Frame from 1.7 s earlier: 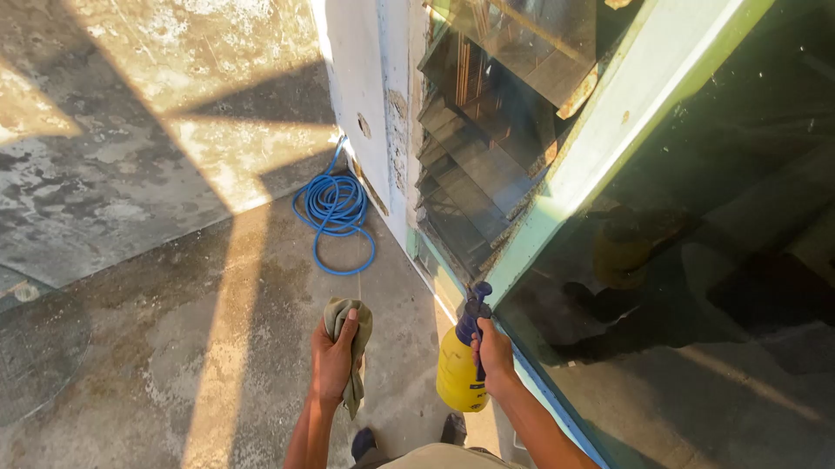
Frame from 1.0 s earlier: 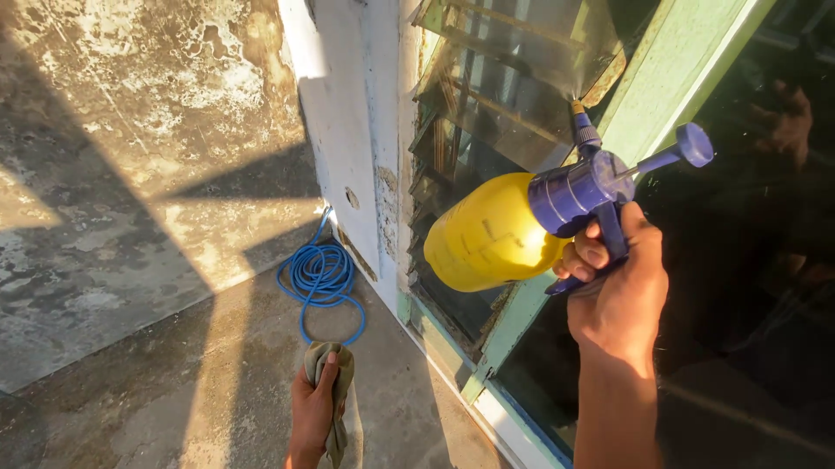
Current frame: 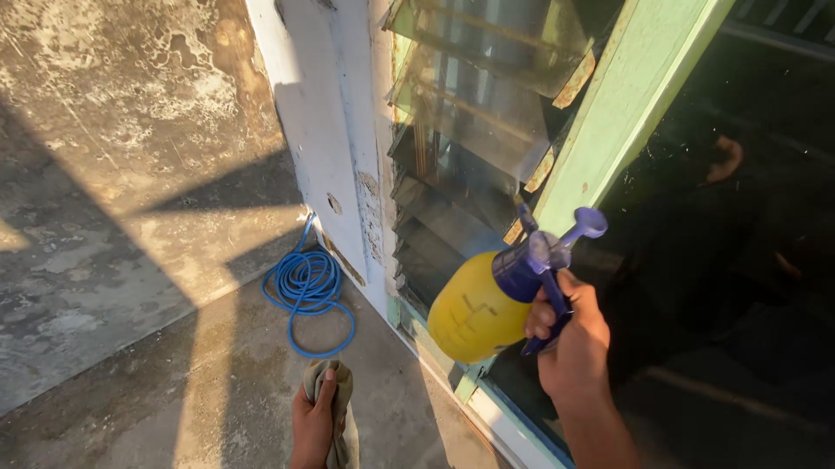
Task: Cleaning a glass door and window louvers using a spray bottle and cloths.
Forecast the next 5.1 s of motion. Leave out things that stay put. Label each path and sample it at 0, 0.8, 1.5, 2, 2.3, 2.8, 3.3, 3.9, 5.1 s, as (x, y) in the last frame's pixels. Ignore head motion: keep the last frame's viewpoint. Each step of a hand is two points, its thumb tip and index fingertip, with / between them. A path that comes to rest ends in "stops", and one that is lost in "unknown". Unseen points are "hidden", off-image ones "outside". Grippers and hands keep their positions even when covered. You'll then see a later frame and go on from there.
yellow pump spray bottle: (496, 294) (513, 332) (463, 438) (447, 293) (437, 226) (440, 227) (462, 212) (412, 307) (520, 456)
olive green cloth: (334, 401) (346, 405) (336, 427) (328, 425) (310, 423) (303, 401) (306, 400) (303, 432) outside
left hand: (330, 372)/(338, 381) (346, 373)/(353, 387) (350, 394)/(349, 409) (320, 380)/(325, 406) (308, 401)/(313, 416) (300, 390)/(303, 392) (306, 387)/(310, 391) (299, 399)/(303, 422) (424, 448)/(429, 459)
right hand: (571, 279)/(549, 296) (583, 333)/(563, 348) (477, 396)/(472, 414) (487, 278)/(477, 297) (541, 198)/(511, 224) (564, 205)/(530, 234) (607, 213)/(555, 235) (458, 269)/(450, 287) (512, 458)/outside

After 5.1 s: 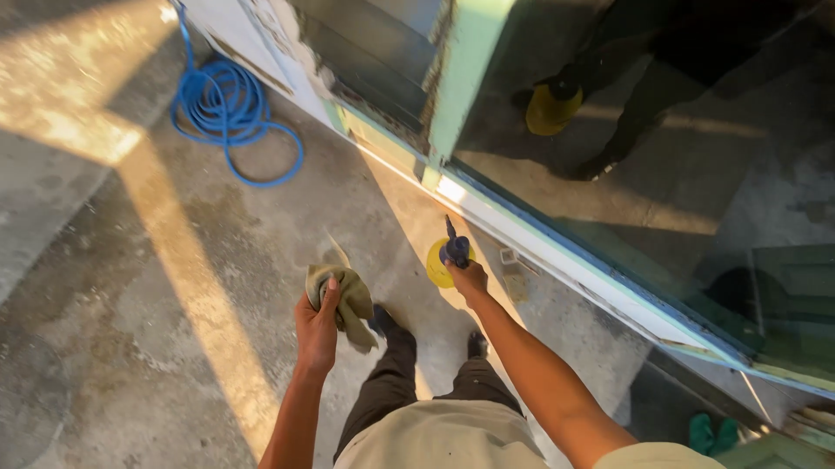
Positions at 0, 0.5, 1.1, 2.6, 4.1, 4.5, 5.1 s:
yellow pump spray bottle: (449, 258) (474, 249) (467, 253) (425, 260) hidden hidden hidden
olive green cloth: (343, 300) (428, 282) (442, 258) (362, 271) (213, 70) (168, 63) (188, 73)
tan rectangular sponge: (515, 287) (515, 287) (515, 287) (418, 211) outside outside outside
left hand: (331, 282)/(342, 289) (419, 277)/(426, 275) (437, 259)/(439, 255) (353, 258)/(355, 259) (196, 45)/(204, 46) (153, 36)/(163, 43) (167, 48)/(173, 60)
right hand: (444, 262)/(452, 271) (471, 259)/(477, 266) (462, 272)/(468, 274) (415, 197)/(423, 199) outside outside outside

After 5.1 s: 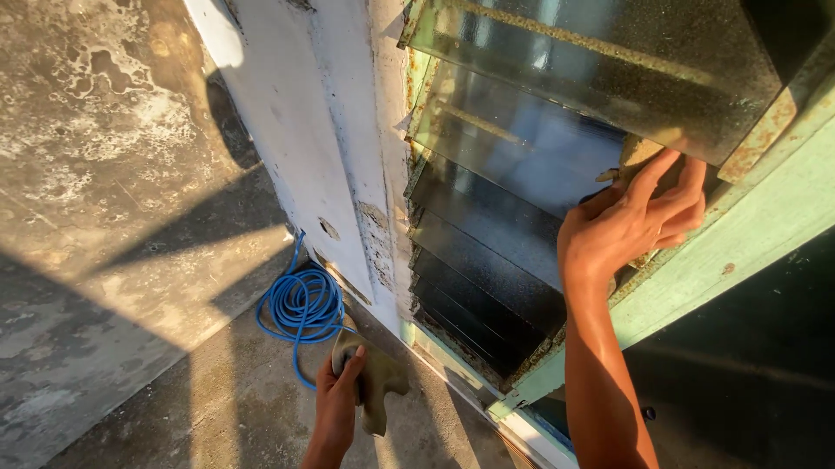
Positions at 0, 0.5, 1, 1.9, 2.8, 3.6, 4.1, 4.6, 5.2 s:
olive green cloth: (370, 375) (356, 381) (363, 370) (379, 357) (367, 355) hidden hidden hidden (384, 349)
tan rectangular sponge: (639, 159) (518, 102) (438, 202) outside outside outside outside (556, 7) (577, 172)
left hand: (357, 350)/(358, 359) (339, 359)/(347, 359) (350, 346)/(354, 354) (366, 335)/(369, 332) (351, 333)/(351, 326) unknown
right hand: (616, 213)/(669, 150) (491, 154)/(511, 98) (463, 228)/(438, 193) (458, 41)/outside (456, 22)/outside outside outside outside (582, 207)/(586, 160)

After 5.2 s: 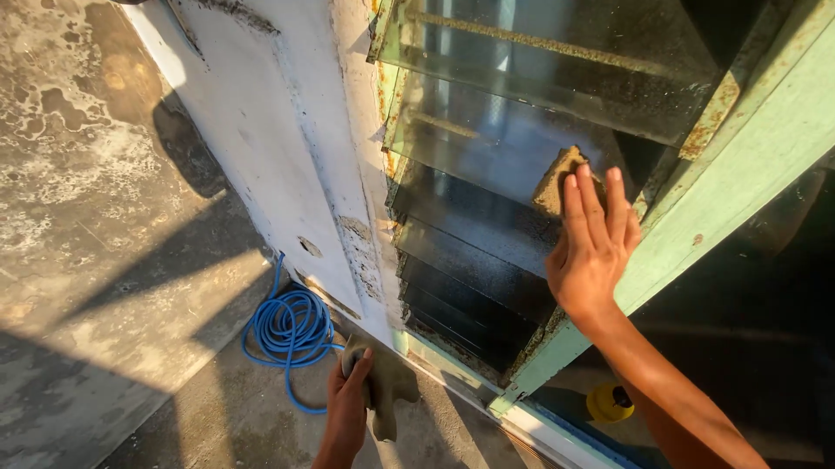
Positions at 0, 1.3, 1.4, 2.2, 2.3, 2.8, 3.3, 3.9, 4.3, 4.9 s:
olive green cloth: (382, 379) (357, 390) (352, 389) (396, 383) (395, 382) (356, 396) (366, 405) (373, 403) (355, 420) (384, 426)
tan rectangular sponge: (564, 184) (514, 195) (487, 181) (535, 247) (569, 266) (465, 201) (454, 250) (519, 250) (449, 237) (556, 329)
left hand: (364, 353)/(370, 354) (338, 370)/(345, 371) (334, 371)/(339, 371) (375, 361)/(381, 363) (375, 361)/(382, 364) (338, 380)/(345, 381) (343, 381)/(348, 383) (351, 382)/(358, 384) (333, 399)/(340, 399) (361, 404)/(367, 405)
right hand: (572, 219)/(572, 173) (481, 216)/(497, 178) (458, 213)/(471, 163) (534, 283)/(508, 245) (567, 302)/(545, 262) (447, 229)/(437, 191) (461, 269)/(437, 247) (491, 275)/(503, 240) (445, 267)/(430, 234) (555, 363)/(533, 332)

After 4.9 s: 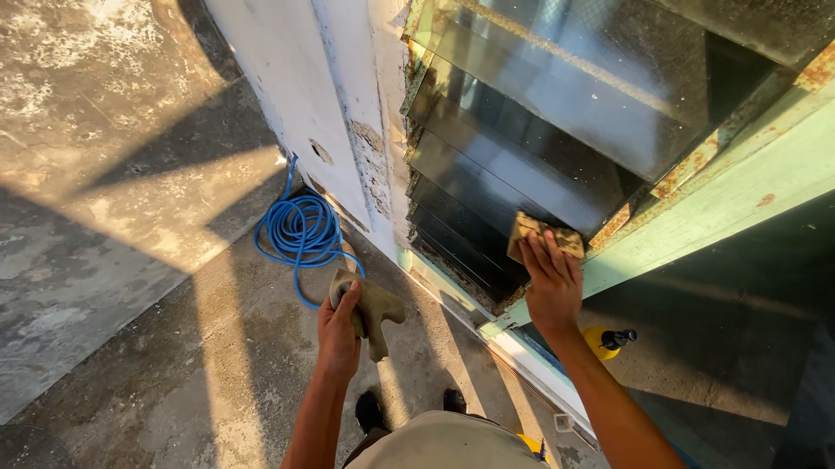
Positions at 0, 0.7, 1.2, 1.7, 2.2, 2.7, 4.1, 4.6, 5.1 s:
olive green cloth: (369, 307) (332, 322) (362, 298) (332, 347) (336, 353) (303, 373) (309, 415) (321, 404) (329, 397)
tan rectangular sponge: (544, 241) (432, 193) (524, 260) (431, 189) (508, 280) (412, 210) (395, 217) (459, 271) (441, 269)
left hand: (349, 287)/(355, 288) (311, 304)/(317, 306) (346, 280)/(352, 280) (317, 330)/(322, 332) (320, 335)/(329, 337) (289, 357)/(298, 358) (295, 406)/(304, 405) (307, 392)/(317, 395) (315, 388)/(324, 390)
right hand: (536, 272)/(521, 241) (437, 214)/(419, 196) (527, 290)/(514, 261) (431, 214)/(433, 182) (493, 302)/(495, 273) (410, 237)/(401, 214) (398, 248)/(397, 218) (443, 300)/(444, 274) (440, 287)/(426, 277)

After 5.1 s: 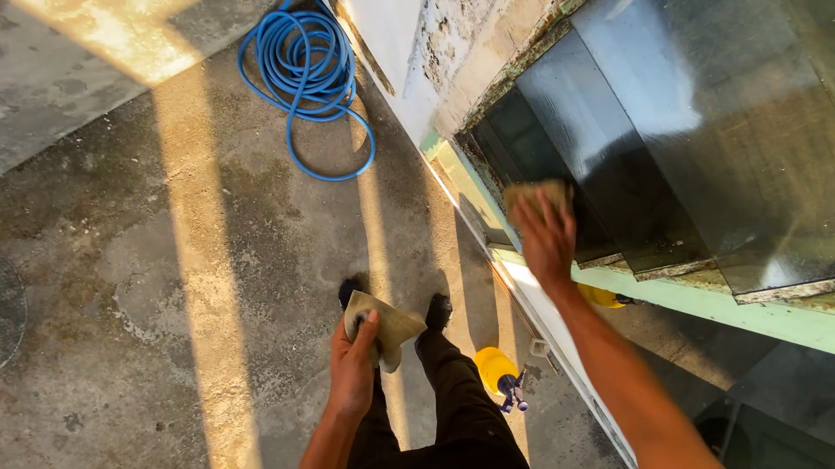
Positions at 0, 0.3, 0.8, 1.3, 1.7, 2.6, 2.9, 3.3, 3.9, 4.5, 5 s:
olive green cloth: (384, 327) (399, 287) (426, 230) (421, 229) (421, 237) (412, 270) (413, 286) (451, 260) (553, 281) (779, 432) outside
tan rectangular sponge: (538, 202) (548, 227) (536, 161) (550, 161) (502, 81) (509, 147) (511, 251) (487, 232) hidden hidden hidden
left hand: (368, 312)/(376, 316) (388, 273)/(396, 276) (419, 219)/(422, 224) (414, 219)/(419, 221) (418, 231)/(420, 225) (404, 264)/(405, 258) (406, 277)/(406, 267) (431, 248)/(444, 243) (536, 215)/(537, 253) outside outside
right hand: (527, 224)/(513, 207) (538, 243)/(531, 224) (515, 169)/(523, 143) (542, 162)/(545, 143) (510, 102)/(513, 86) (511, 172)/(500, 146) (523, 259)/(519, 243) (511, 217)/(495, 214) (556, 242)/(528, 224) (786, 413)/(722, 375) outside

